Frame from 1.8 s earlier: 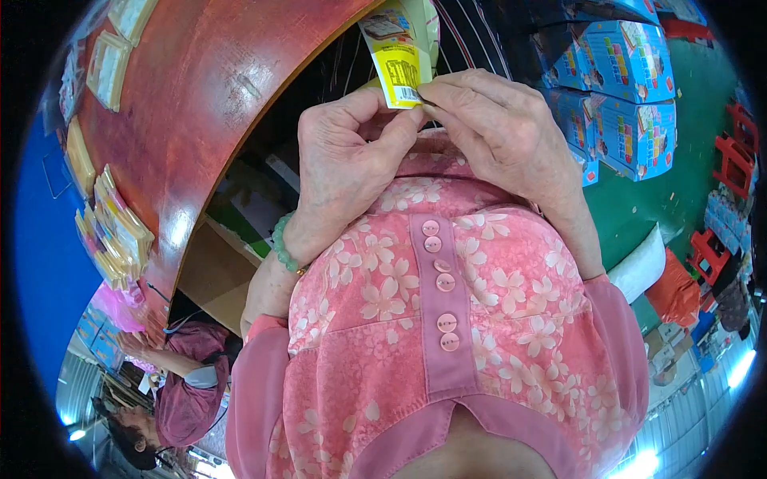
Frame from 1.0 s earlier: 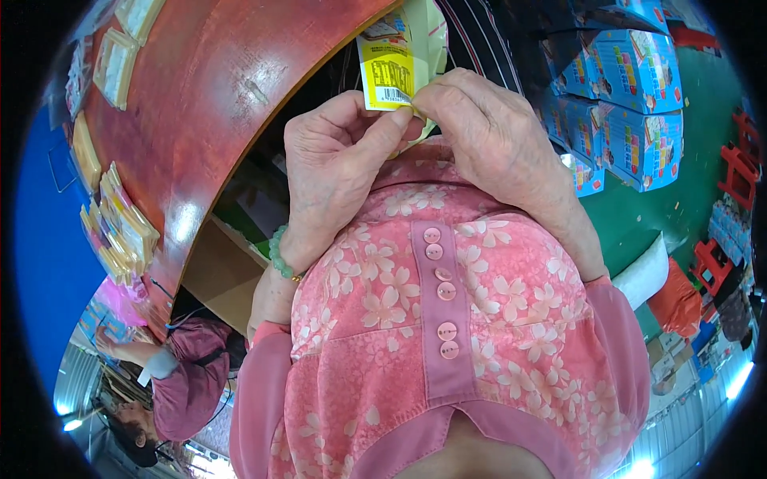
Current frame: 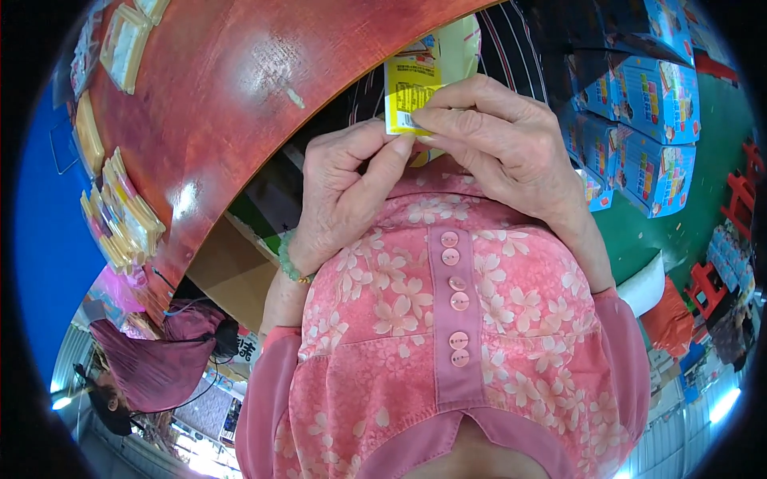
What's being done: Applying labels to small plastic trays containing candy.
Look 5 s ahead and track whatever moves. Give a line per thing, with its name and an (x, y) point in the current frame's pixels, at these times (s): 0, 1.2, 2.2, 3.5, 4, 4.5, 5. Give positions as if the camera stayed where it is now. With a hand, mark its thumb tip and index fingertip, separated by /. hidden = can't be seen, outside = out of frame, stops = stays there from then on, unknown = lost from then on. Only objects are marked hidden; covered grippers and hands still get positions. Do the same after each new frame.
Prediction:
yellow printed label strip: (412, 74) (425, 77) (442, 75) (564, 117) (505, 85) (536, 127) (536, 142)
pale yellow label backing sheet: (453, 50) (460, 55) (449, 64) (407, 92) stops
left hand: (404, 139)/(421, 131) (435, 150)/(428, 153) (414, 133)/(414, 143) (488, 223)/(484, 196) (486, 212)/(497, 149) (459, 208)/(453, 185) (409, 227)/(408, 198)
right hand: (445, 136)/(425, 116) (456, 136)/(449, 122) (471, 84)/(463, 88) (619, 134)/(617, 139) (494, 159)/(517, 156) (612, 153)/(619, 122) (628, 100)/(621, 87)

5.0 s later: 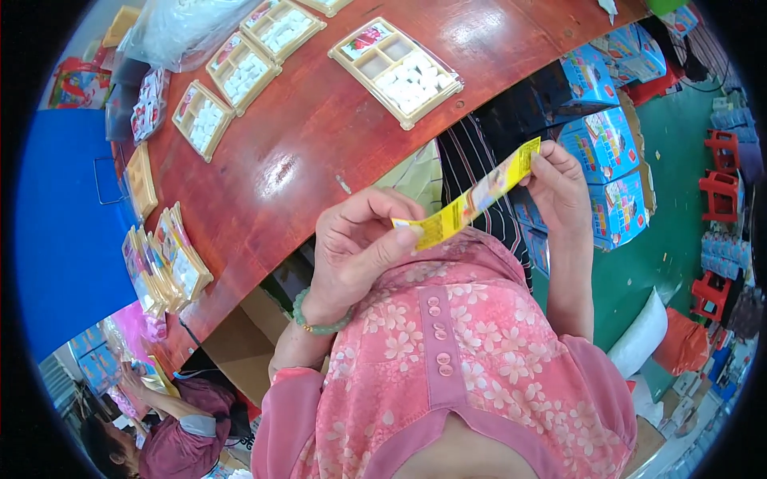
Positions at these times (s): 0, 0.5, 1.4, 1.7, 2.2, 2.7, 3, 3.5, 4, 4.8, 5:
yellow printed label strip: (473, 199) (397, 58) (382, 56) (386, 57) (388, 57) (393, 52) (387, 52) (385, 57) (392, 106) (377, 165) (376, 164)
beige plastic candy tray: (395, 72) (395, 72) (395, 72) (395, 72) (395, 72) (395, 72) (395, 70) (387, 61) (395, 96) (378, 151) (376, 151)
left hand: (412, 237)/(410, 225) (342, 98)/(330, 102) (342, 80)/(330, 96) (344, 85)/(335, 100) (367, 77)/(333, 97) (373, 74)/(331, 91) (373, 72)/(330, 87) (379, 70)/(333, 87) (367, 126)/(332, 134) (375, 192)/(386, 172) (377, 182)/(380, 163)
right hand: (537, 159)/(531, 153) (470, 23)/(473, 27) (432, 23)/(439, 25) (430, 30)/(439, 30) (430, 34)/(441, 34) (435, 26)/(448, 12) (415, 52)/(421, 2) (380, 106)/(391, 45) (400, 144)/(408, 89) (403, 200)/(391, 148) (400, 204)/(391, 151)

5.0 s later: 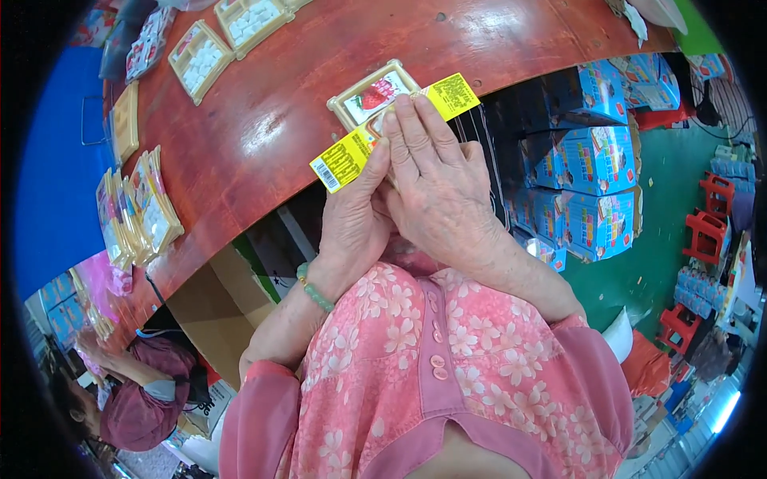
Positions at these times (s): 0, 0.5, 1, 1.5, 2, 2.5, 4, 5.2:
yellow printed label strip: (378, 129) (400, 138) (420, 155) (440, 169) (414, 218) (416, 270) (447, 217) hidden
beige plastic candy tray: (379, 116) (392, 138) (415, 148) (461, 157) (475, 253) (448, 305) (492, 216) (143, 205)
left hand: (375, 148)/(380, 130) (379, 162)/(382, 139) (402, 172)/(398, 146) (419, 184)/(423, 158) (413, 227)/(428, 206) (416, 257)/(421, 245) (439, 213)/(449, 190) (168, 165)/(140, 147)
right hand: (395, 175)/(397, 118) (435, 167)/(439, 130) (466, 154)/(463, 119) (475, 165)/(471, 127) (483, 232)/(469, 216) (459, 272)/(450, 279) (475, 221)/(478, 209) (442, 171)/(428, 158)

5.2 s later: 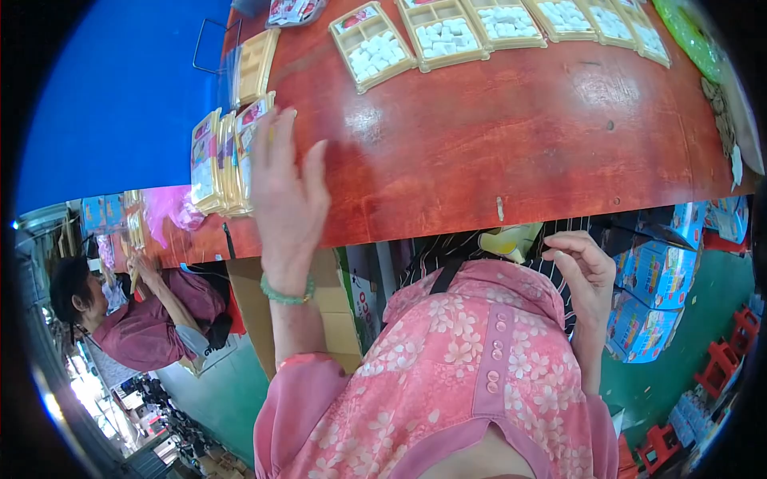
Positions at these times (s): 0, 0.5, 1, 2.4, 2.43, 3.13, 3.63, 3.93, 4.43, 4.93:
pale yellow label backing sheet: (509, 242) (509, 242) (515, 230) (484, 265) (486, 265) hidden hidden hidden hidden hidden
beige plastic candy tray: (372, 48) (382, 80) (394, 116) (389, 126) stops
sheet of blue and purple labels: hidden hidden hidden (468, 213) (470, 211) (537, 224) (547, 206) (489, 217) stops
left hand: (313, 143)/(286, 110) (408, 54)/(401, 25) (406, 106)/(399, 68) (421, 164)/(418, 152) (419, 157)/(417, 146) (498, 226)/(498, 186) (465, 197)/(463, 182) (454, 208)/(453, 192) (446, 222)/(448, 196) (465, 210)/(463, 186)
right hand: (559, 257)/(553, 242) (552, 266)/(547, 260) (535, 244)/(540, 226) (485, 280)/(501, 269) (484, 279)/(500, 269) (517, 164)/(522, 139) (491, 200)/(490, 183) (512, 193)/(519, 170) (501, 182)/(507, 165) (499, 182)/(500, 168)

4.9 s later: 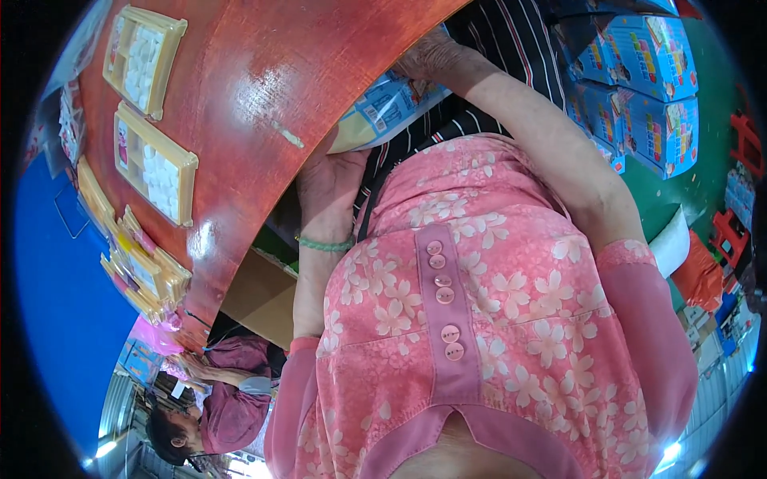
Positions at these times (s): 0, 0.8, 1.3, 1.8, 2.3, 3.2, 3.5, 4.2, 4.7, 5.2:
sheet of blue and purple labels: (386, 108) (402, 101) (386, 69) (365, 88) (383, 105) (388, 97) (395, 101) (400, 92) (394, 99) (390, 97)
left hand: (334, 126)/(323, 98) (342, 119)/(338, 105) (329, 90)/(329, 77) (337, 102)/(346, 90) (388, 126)/(370, 97) (405, 127)/(403, 105) (420, 128)/(429, 113) (433, 121)/(433, 101) (429, 125)/(428, 111) (420, 126)/(423, 113)
right hand: (378, 53)/(368, 39) (364, 34)/(351, 3) (367, 26)/outside (353, 49)/(349, 16) (379, 54)/(368, 12) (460, 130)/(452, 120) (475, 139)/(467, 124) (474, 134)/(466, 125) stops

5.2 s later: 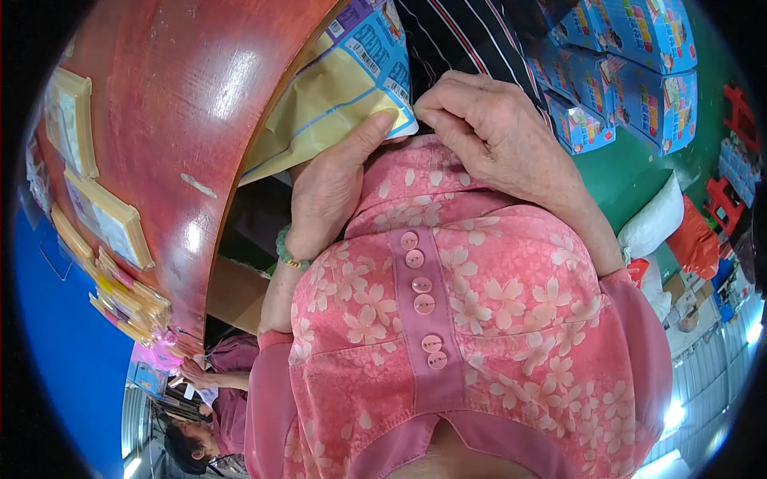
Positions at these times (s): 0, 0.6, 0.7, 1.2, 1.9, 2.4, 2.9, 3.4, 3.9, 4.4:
left hand: (377, 115)/(382, 98) (382, 114)/(381, 97) (383, 115)/(381, 102) (376, 110)/(372, 85) (379, 114)/(387, 97) (383, 117)/(400, 100) (380, 117)/(378, 94) stops
right hand: (436, 117)/(433, 111) (431, 112)/(424, 107) (432, 110)/(425, 105) (438, 107)/(434, 102) (415, 119)/(404, 112) (415, 129)/(409, 124) (421, 122)/(415, 121) stops

